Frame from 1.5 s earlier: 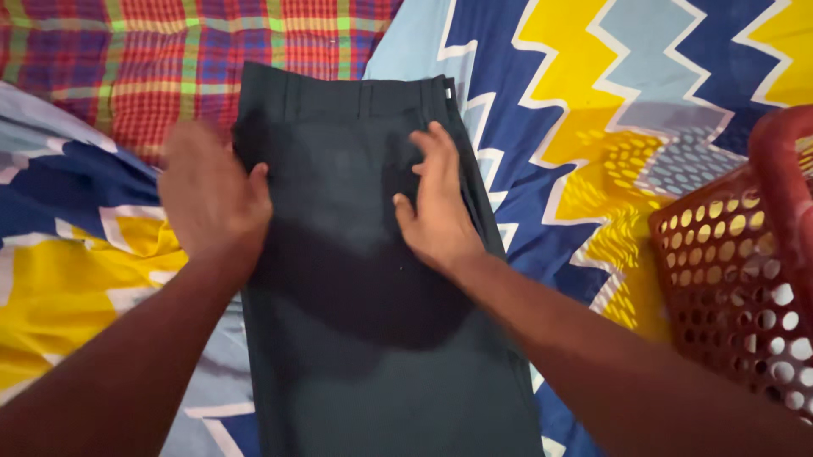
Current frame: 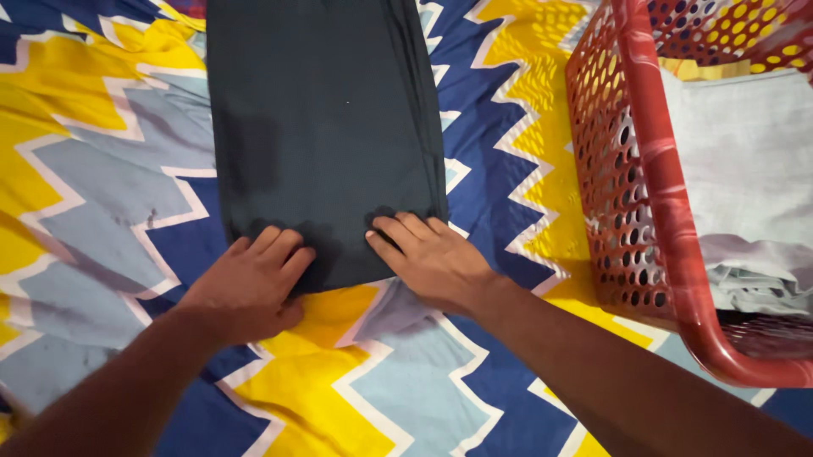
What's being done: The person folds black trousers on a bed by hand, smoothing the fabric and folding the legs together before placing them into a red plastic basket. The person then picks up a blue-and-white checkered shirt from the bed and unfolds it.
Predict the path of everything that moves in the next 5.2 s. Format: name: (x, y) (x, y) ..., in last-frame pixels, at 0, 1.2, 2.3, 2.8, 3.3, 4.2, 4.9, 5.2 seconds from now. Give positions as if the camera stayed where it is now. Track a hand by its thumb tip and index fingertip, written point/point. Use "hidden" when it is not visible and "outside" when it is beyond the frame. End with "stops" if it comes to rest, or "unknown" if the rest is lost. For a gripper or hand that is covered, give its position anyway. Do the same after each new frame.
black trousers: (328, 133) (328, 161) (323, 128) (317, 125) (305, 132) outside hidden hidden
left hand: (303, 303)/(313, 248) (244, 221)/(246, 200) (238, 39)/(222, 40) (239, 37)/(199, 23) (278, 91)/outside outside unknown
right hand: (407, 274)/(372, 229) (423, 224)/(418, 200) (398, 44)/(408, 48) (375, 48)/(399, 39) (343, 86)/(347, 69) outside unknown

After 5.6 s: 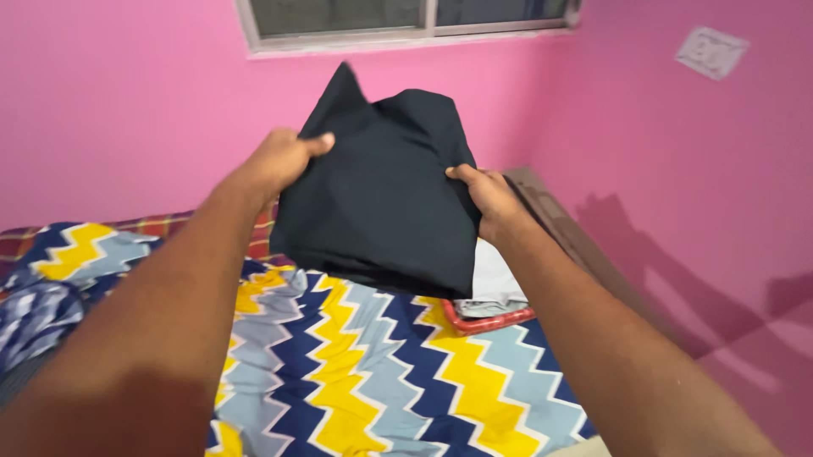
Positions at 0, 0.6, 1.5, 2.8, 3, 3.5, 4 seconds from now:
black trousers: (377, 197) (514, 219) (500, 242) (495, 264) stops
left hand: (333, 141)/(325, 158) (442, 180)/(438, 185) (454, 232)/(451, 235) (467, 295)/(447, 295) (471, 281)/(459, 271) (495, 302)/(480, 285) (485, 267)/(470, 240)
right hand: (449, 172)/(444, 177) (563, 186)/(555, 185) (529, 225)/(536, 224) (521, 277)/(514, 261) (522, 282)/(516, 265) (514, 298)/(512, 279) (516, 273)/(521, 251)

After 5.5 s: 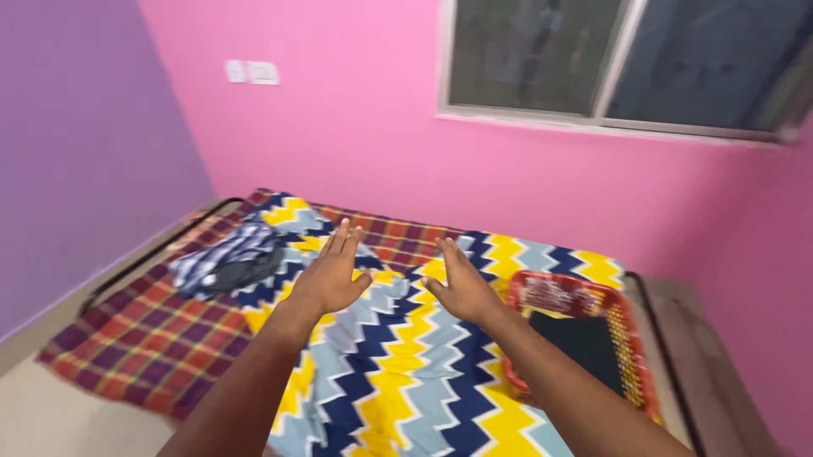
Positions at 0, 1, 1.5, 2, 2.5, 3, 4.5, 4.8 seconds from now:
blue-and-white checkered shirt: (222, 258) (222, 258) (222, 258) (222, 258) (222, 258) (222, 258) (225, 258) (197, 239)
left hand: (372, 277)/(358, 224) (104, 264)/(85, 223) (98, 228)/(84, 195) (105, 217)/(101, 186) (110, 223)/(115, 199) (164, 231)/(169, 210) (217, 272)/(215, 279) (199, 222)/(203, 229)
right hand: (425, 279)/(441, 238) (164, 259)/(173, 220) (160, 232)/(169, 201) (157, 221)/(170, 195) (150, 228)/(168, 207) (186, 235)/(204, 219) (196, 276)/(196, 275) (189, 247)/(191, 249)

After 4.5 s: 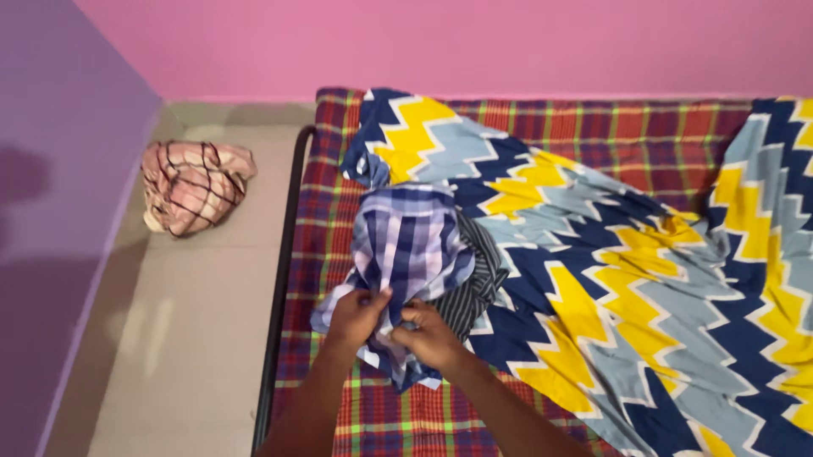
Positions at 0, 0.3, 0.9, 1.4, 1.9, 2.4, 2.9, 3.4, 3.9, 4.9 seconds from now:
blue-and-white checkered shirt: (400, 267) (405, 280) (513, 329) (701, 347) outside (784, 376) (807, 403) (789, 323) (786, 371) outside
left hand: (386, 293)/(376, 302) (390, 234)/(391, 242) (678, 38)/(671, 86) outside outside outside outside outside outside unknown
right hand: (390, 334)/(385, 329) (416, 313)/(426, 316) (587, 242)/(689, 130) outside outside outside outside outside outside unknown

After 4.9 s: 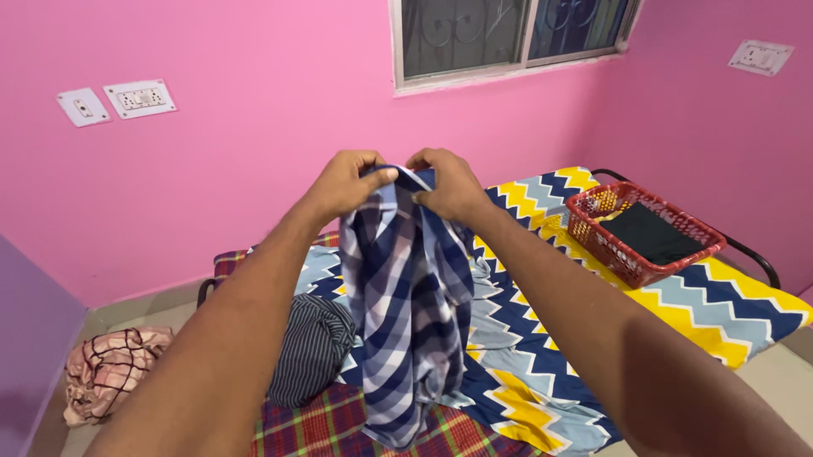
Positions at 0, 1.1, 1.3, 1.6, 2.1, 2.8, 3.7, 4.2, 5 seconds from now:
blue-and-white checkered shirt: (404, 305) (392, 292) (406, 291) (414, 295) (438, 280) (603, 298) (715, 250) (699, 225) (746, 248)
left hand: (395, 178)/(389, 185) (335, 166)/(320, 163) (338, 168)/(319, 175) (339, 179)/(328, 188) (365, 190)/(360, 195) (531, 164)/(516, 160) (626, 133)/(602, 140) (613, 134)/(579, 151) (650, 136)/(616, 147)
right hand: (412, 200)/(410, 166) (476, 189)/(488, 189) (498, 188)/(503, 185) (522, 192)/(523, 188) (555, 204)/(577, 199) (759, 212)/(768, 211) outside (795, 136)/(786, 143) outside

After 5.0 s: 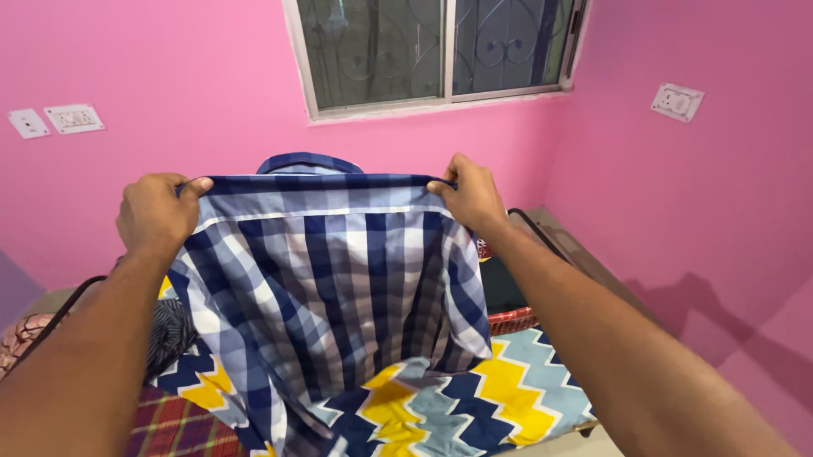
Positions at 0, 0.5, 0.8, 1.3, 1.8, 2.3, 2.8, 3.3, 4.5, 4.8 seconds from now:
blue-and-white checkered shirt: (330, 286) (351, 345) (327, 357) (307, 394) (315, 386) (312, 383) (315, 367) (335, 325) (260, 285) (260, 285)
left hand: (212, 180)/(194, 187) (202, 228)/(160, 267) (173, 261)/(171, 263) (137, 250)/(127, 248) (137, 258)/(130, 258) (127, 251)/(118, 264) (153, 250)/(146, 258) (294, 218)/(300, 199) (280, 157)/(248, 124) (276, 158)/(243, 128)
right hand: (427, 186)/(449, 183) (455, 175)/(471, 185) (465, 196)/(476, 190) (460, 212)/(471, 213) (463, 213)/(480, 223) (466, 224)/(482, 225) (448, 221)/(456, 222) (330, 182)/(331, 191) (352, 159)/(373, 133) (355, 162)/(376, 136)

